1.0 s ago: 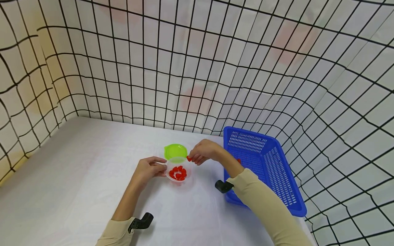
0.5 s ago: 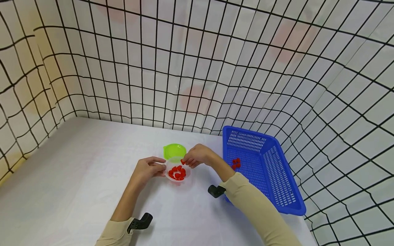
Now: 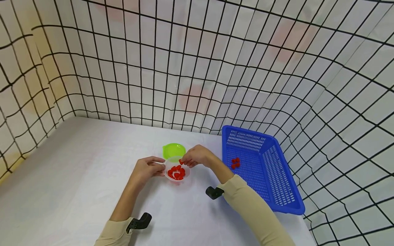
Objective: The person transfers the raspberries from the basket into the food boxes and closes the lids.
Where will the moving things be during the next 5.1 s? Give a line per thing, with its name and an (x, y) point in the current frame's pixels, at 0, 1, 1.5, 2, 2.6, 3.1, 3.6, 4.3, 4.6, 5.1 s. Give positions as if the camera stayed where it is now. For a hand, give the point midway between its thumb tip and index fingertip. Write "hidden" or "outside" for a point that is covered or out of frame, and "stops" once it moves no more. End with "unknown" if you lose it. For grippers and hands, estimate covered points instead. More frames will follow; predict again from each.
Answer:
right hand: (184, 160) (185, 161) (187, 158) (206, 146) (232, 144) (242, 155) (245, 161) (241, 163) stops

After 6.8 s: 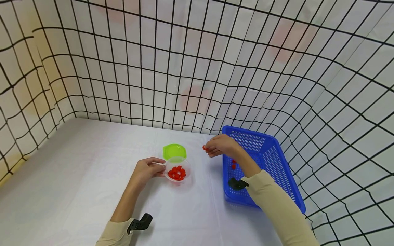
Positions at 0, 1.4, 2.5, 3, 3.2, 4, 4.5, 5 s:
red raspberry: (204, 148) (181, 161) hidden hidden hidden hidden hidden hidden
right hand: (207, 147) (185, 161) (186, 160) (199, 149) (206, 145) (236, 148) (241, 158) (239, 163)

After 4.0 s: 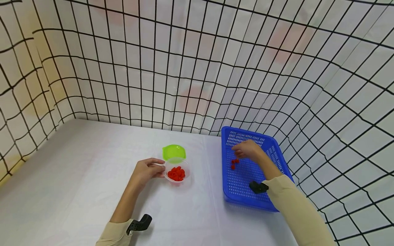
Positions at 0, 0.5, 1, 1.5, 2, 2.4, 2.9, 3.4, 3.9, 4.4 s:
red raspberry: (233, 167) (233, 167) (233, 167) (233, 167) (233, 168) (233, 167) (235, 155) (226, 145) (203, 150) (189, 159)
right hand: (235, 149) (240, 158) (238, 163) (236, 166) (236, 166) (236, 165) (237, 154) (227, 145) (205, 149) (191, 159)

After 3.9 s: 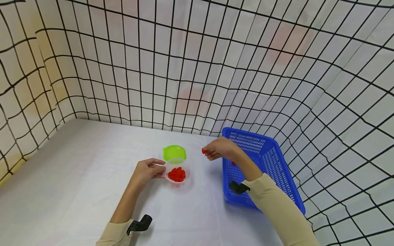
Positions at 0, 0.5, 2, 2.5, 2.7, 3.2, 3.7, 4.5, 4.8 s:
red raspberry: (204, 151) (189, 160) (184, 170) hidden hidden hidden hidden hidden hidden
right hand: (205, 150) (191, 160) (187, 169) (188, 169) (188, 169) (192, 162) (218, 144) (241, 151) (243, 155)

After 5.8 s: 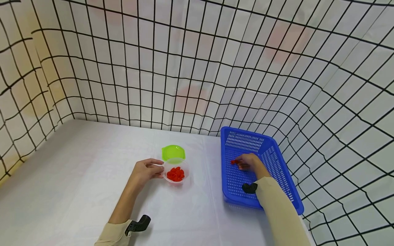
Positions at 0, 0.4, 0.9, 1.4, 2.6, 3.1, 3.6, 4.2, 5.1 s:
red raspberry: (236, 161) (236, 161) (237, 158) (234, 150) (199, 152) (189, 163) (185, 170) (185, 171) (184, 177)
right hand: (240, 160) (239, 159) (240, 156) (237, 147) (202, 151) (191, 163) (188, 169) (188, 169) (193, 161)

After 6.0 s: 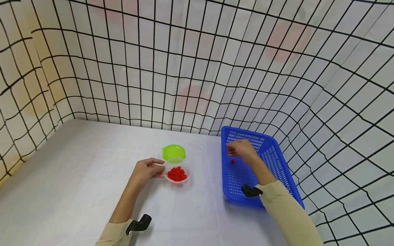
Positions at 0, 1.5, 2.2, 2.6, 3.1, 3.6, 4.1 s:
red raspberry: (233, 162) (233, 162) (234, 162) (231, 155) (227, 146) (214, 145) (194, 156)
right hand: (230, 145) (237, 160) (235, 161) (234, 154) (228, 145) (216, 144) (196, 156)

